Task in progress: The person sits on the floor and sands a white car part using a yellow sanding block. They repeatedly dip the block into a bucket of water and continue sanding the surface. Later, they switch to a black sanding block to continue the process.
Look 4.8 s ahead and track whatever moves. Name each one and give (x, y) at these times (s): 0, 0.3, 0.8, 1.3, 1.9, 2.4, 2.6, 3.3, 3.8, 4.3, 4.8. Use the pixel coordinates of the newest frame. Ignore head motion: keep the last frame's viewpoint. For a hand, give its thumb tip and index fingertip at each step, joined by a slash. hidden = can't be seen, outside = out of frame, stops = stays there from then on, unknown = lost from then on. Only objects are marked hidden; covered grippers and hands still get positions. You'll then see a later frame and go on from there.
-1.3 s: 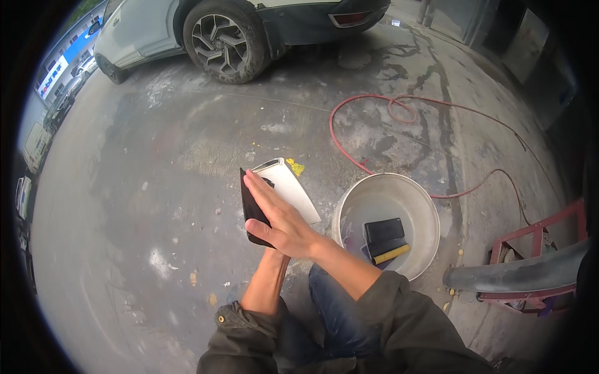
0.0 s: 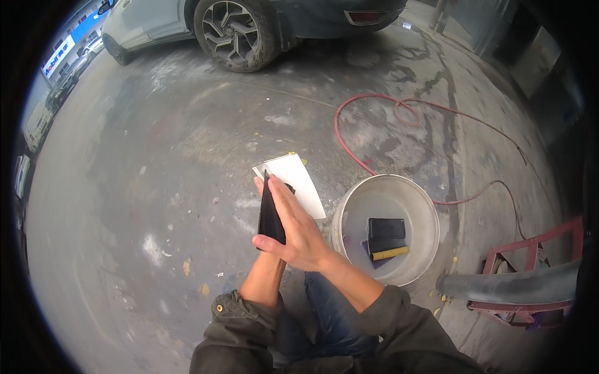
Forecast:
white plastic car part: (294, 184) (273, 183) (287, 177) (289, 173) (284, 177) (286, 184) (288, 175) (275, 183) (276, 173) (277, 180) (289, 170)
black sandpaper sheet: (271, 215) (294, 244) (312, 200) (308, 199) (316, 167) (313, 172) (307, 209) (349, 199) (359, 188) (339, 193) (316, 187)
left hand: (251, 179)/(281, 173) (232, 176)/(266, 158) (266, 171)/(294, 166) (277, 173)/(295, 170) (286, 177)/(299, 173) (286, 176)/(297, 170) (274, 174)/(291, 172) (257, 174)/(267, 167) (256, 176)/(264, 164) (262, 171)/(275, 162) (297, 186)/(299, 175)
right hand: (253, 242)/(275, 180) (285, 260)/(291, 215) (309, 241)/(295, 200) (302, 218)/(291, 187) (300, 191)/(297, 158) (297, 200)/(291, 171) (301, 222)/(290, 195) (343, 200)/(353, 171) (364, 192)/(348, 176) (336, 201)/(340, 193) (300, 186)/(327, 170)

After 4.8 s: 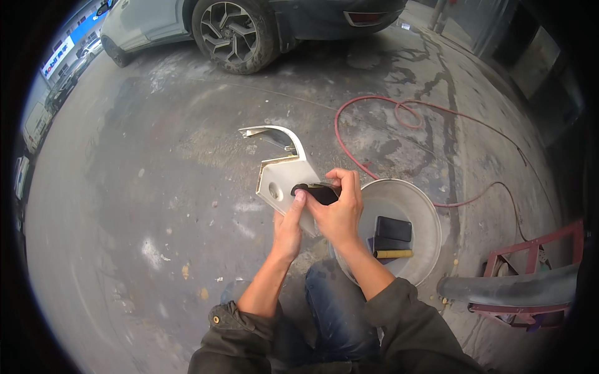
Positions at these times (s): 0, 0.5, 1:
white plastic car part: (288, 176) (295, 192) (289, 192)
black sandpaper sheet: (316, 194) (314, 177) (306, 172)
left hand: (297, 192)/(299, 180) (316, 206)/(319, 191) (303, 194)/(308, 185)
right hand: (301, 192)/(328, 176) (300, 179)/(320, 151) (295, 178)/(315, 152)

